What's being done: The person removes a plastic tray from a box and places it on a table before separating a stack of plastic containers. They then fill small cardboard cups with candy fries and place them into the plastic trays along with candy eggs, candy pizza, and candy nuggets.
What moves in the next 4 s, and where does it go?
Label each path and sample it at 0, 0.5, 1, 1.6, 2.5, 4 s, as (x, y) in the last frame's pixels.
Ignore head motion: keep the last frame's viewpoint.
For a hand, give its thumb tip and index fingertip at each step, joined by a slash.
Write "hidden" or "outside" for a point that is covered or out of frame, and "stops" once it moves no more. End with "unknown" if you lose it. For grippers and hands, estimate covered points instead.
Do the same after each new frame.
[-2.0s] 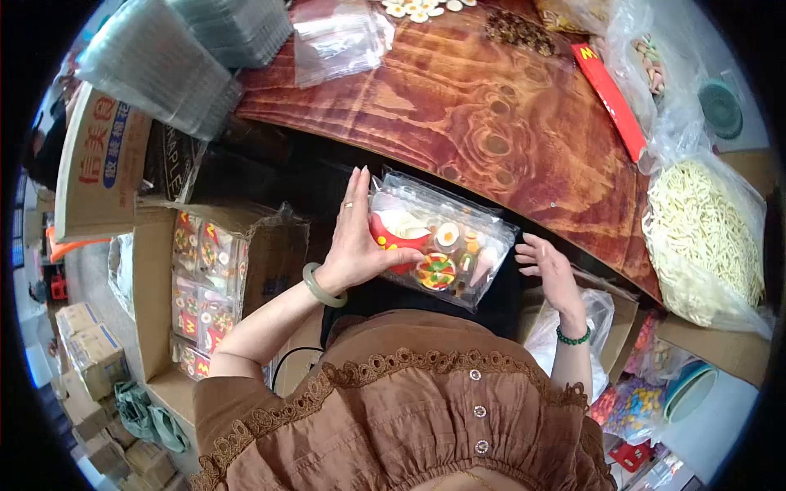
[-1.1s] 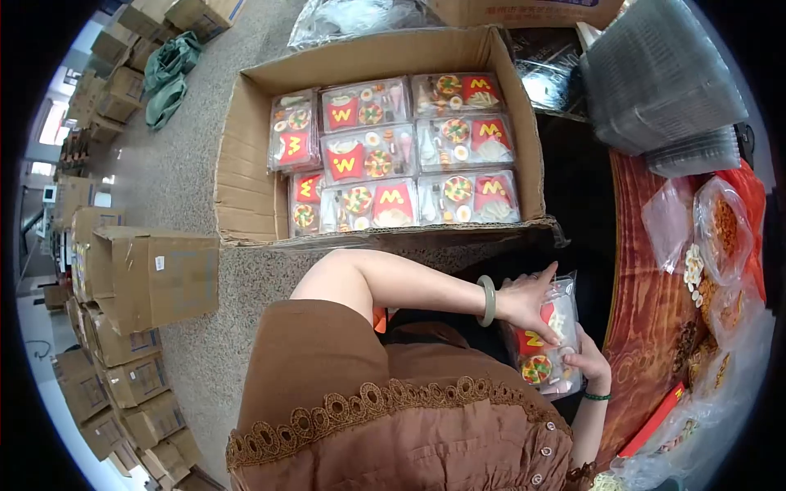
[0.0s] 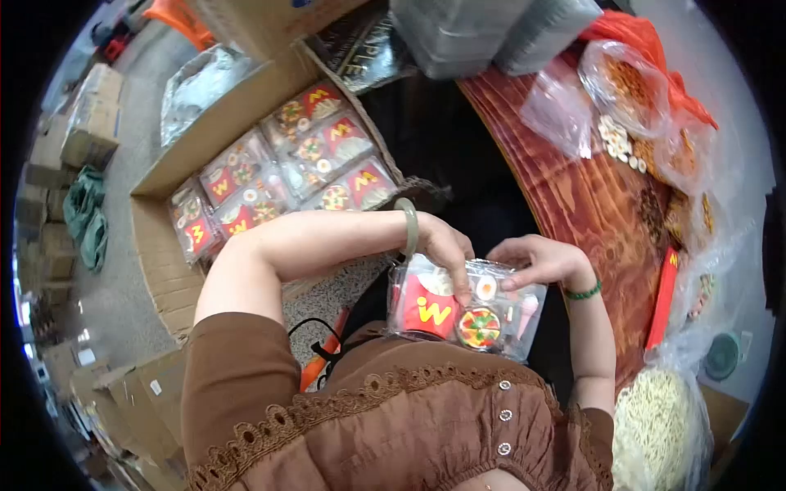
stack of packaged candy trays: (467, 309) (154, 217) (168, 293) (201, 281) (209, 261) (209, 261)
left hand: (462, 304)/(463, 292) (167, 201)/(208, 171) (177, 277)/(194, 274) (217, 280)/(207, 285) (232, 283)/(217, 279) outside
right hand: (504, 287)/(492, 264) (539, 243)/(513, 202) (509, 220)/(485, 184) (497, 225)/(476, 189) (536, 250)/(522, 216) outside

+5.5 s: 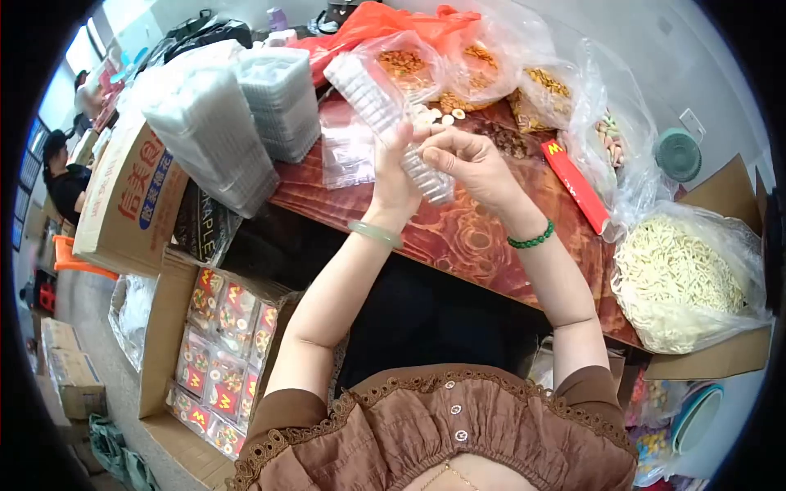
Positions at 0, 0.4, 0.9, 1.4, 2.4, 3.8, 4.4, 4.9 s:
small stack of clear plastic trays: (387, 126) (459, 151) (458, 155) (377, 157) (478, 173) (461, 183) (359, 221) (399, 234)
clear plastic tray: hidden hidden hidden (448, 181) (458, 163) stops
clear plastic tray: hidden hidden hidden hidden hidden hidden (450, 233) (439, 220)
left hand: (388, 125)/(421, 119) (456, 154)/(477, 155) (463, 155)/(469, 149) (365, 150)/(381, 149) (483, 183)/(503, 175) (464, 193)/(482, 190) (371, 242)/(345, 203) (415, 252)/(391, 215)
right hand: (429, 155)/(419, 153) (484, 169)/(474, 171) (477, 171)/(474, 172) (474, 165)/(477, 169) (493, 207)/(488, 205) (475, 221)/(473, 216) (480, 206)/(485, 214) (467, 210)/(473, 201)

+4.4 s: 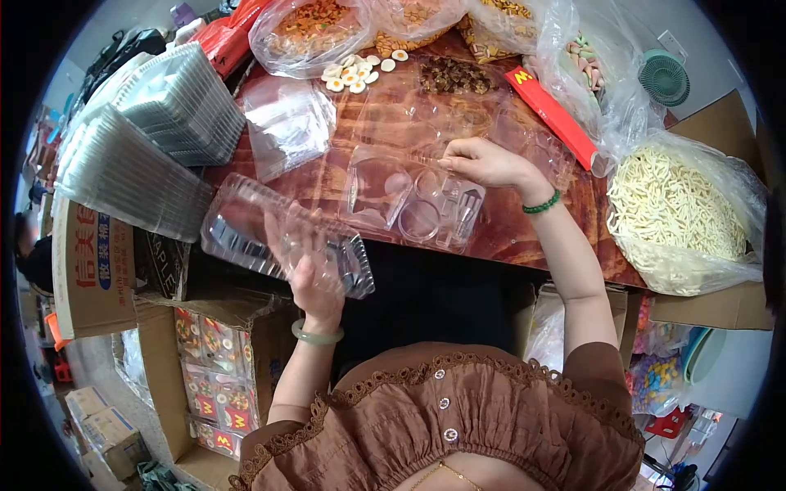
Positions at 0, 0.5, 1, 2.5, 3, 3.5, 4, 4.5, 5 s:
small stack of clear plastic trays: (286, 236) (343, 232) (350, 229) (362, 189) (360, 189) (344, 187) (270, 245) (311, 205) (391, 168)
clear plastic tray: (413, 199) (398, 186) (388, 175) hidden hidden hidden (366, 189) stops
left hand: (307, 259)/(272, 209) (365, 253)/(332, 204) (375, 235)/(348, 194) (325, 210)/(377, 155) (320, 206)/(374, 152) (388, 217)/(380, 186) (276, 262)/(267, 216) (328, 252)/(331, 155) (450, 215)/(432, 175)
right hand: (441, 165)/(449, 173) (426, 173)/(433, 158) (415, 205)/(426, 190) (382, 228)/(389, 225) (385, 220)/(385, 222) (394, 231)/(393, 220) (412, 147)/(416, 133) (391, 258)/(390, 210) (442, 227)/(446, 219)

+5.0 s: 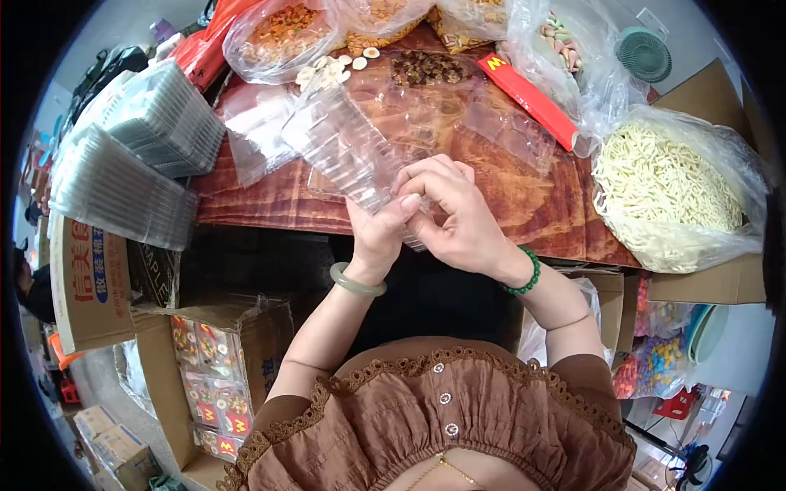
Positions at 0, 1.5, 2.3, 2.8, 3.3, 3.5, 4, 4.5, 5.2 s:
small stack of clear plastic trays: (350, 160) (53, 172) hidden hidden hidden hidden hidden hidden hidden
stack of red fry cups: (529, 101) (529, 101) (529, 101) (536, 98) (532, 89) (524, 82) (526, 89) stops
red cardboard fry cup: hidden hidden hidden (584, 128) (585, 125) (591, 129) (609, 121) (599, 153) (597, 168)
left hand: (409, 200)/(393, 163) (34, 207)/(47, 192) (531, 110)/(546, 83) (567, 139)/(589, 116) (572, 141)/(591, 116) (567, 132)/(583, 104) (613, 121)/(608, 120) (601, 152)/(598, 151) (601, 167)/(596, 167)
right hand: (405, 213)/(409, 205) (52, 234)/(53, 190) (572, 147)/(575, 149) (583, 139)/(583, 142) (586, 142)/(584, 142) (595, 153)/(595, 153) (636, 164)/(637, 161) (613, 183)/(615, 168) (610, 165)/(625, 166)

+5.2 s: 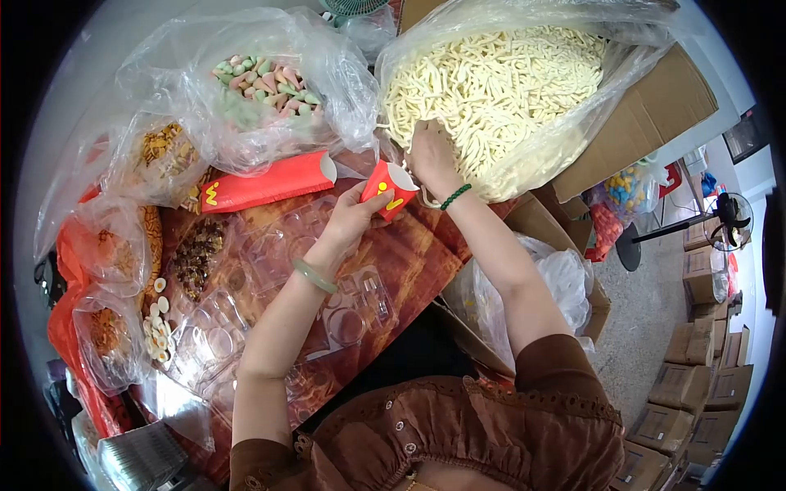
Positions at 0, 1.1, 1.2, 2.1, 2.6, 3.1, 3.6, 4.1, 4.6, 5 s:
red cardboard fry cup: (389, 190) (400, 194) (400, 193) (426, 172) (432, 160) (427, 161) (421, 165) (412, 165) (396, 170) (395, 175)
handful of candy fries: hidden (412, 150) (409, 146) (458, 116) (444, 131) (437, 137) (428, 143) (413, 143) (403, 152) (401, 159)
left hand: (391, 190)/(389, 185) (400, 192)/(400, 188) (400, 192)/(400, 189) (429, 173)/(428, 170) (438, 161)/(434, 154) (435, 158)/(430, 149) (427, 166)/(424, 153) (422, 167)/(417, 152) (401, 177)/(395, 154) (397, 184)/(394, 157)
right hand: (408, 146)/(423, 128) (412, 164)/(421, 143) (412, 162)/(418, 141) (452, 123)/(465, 117) (444, 142)/(439, 124) (440, 135)/(437, 127) (436, 139)/(436, 136) (429, 154)/(422, 149) (440, 121)/(436, 114) (433, 152)/(431, 153)

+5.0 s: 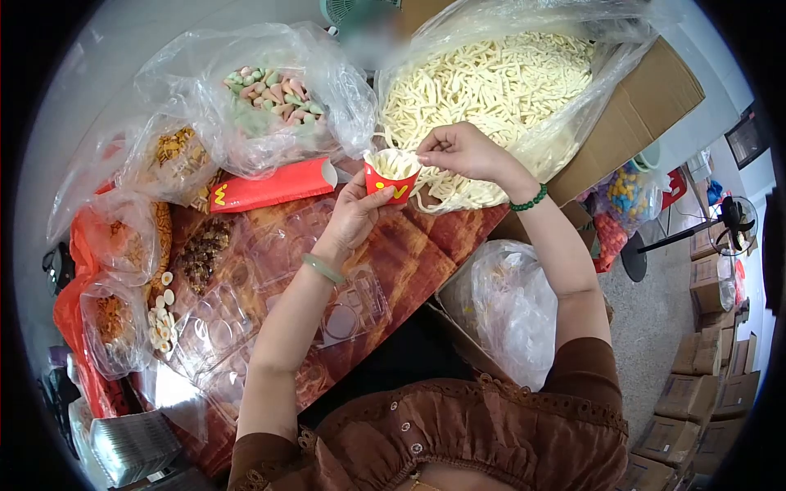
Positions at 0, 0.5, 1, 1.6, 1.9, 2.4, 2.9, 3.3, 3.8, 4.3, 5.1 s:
red cardboard fry cup: (391, 179) (381, 203) (332, 230) (274, 262) (257, 266) (258, 260) (267, 255) stops
red cardboard fry cup: hidden hidden hidden hidden hidden hidden (319, 177) (322, 168) (338, 165) (354, 145) (361, 168)
handful of candy fries: (393, 162) (388, 184) (335, 206) (266, 240) (254, 246) (256, 243) hidden hidden hidden hidden hidden
handful of candy fries: hidden hidden hidden hidden hidden hidden hidden hidden hidden (396, 169) (409, 181)
left hand: (388, 185)/(387, 161) (382, 208)/(380, 189) (342, 232)/(337, 212) (289, 264)/(279, 243) (268, 267)/(231, 245) (257, 263)/(229, 231) (321, 194)/(316, 151) (326, 190)/(326, 147) (335, 190)/(334, 145) (347, 150)/(355, 147) (352, 173)/(358, 165)
right hand: (422, 155)/(421, 157) (405, 161)/(391, 153) (338, 213)/(327, 211) (282, 257)/(276, 250) (258, 258)/(260, 251) (288, 200)/(287, 192) (330, 185)/(332, 183) (341, 175)/(342, 173) (360, 176)/(360, 174) (395, 154)/(391, 147) (425, 183)/(421, 172)

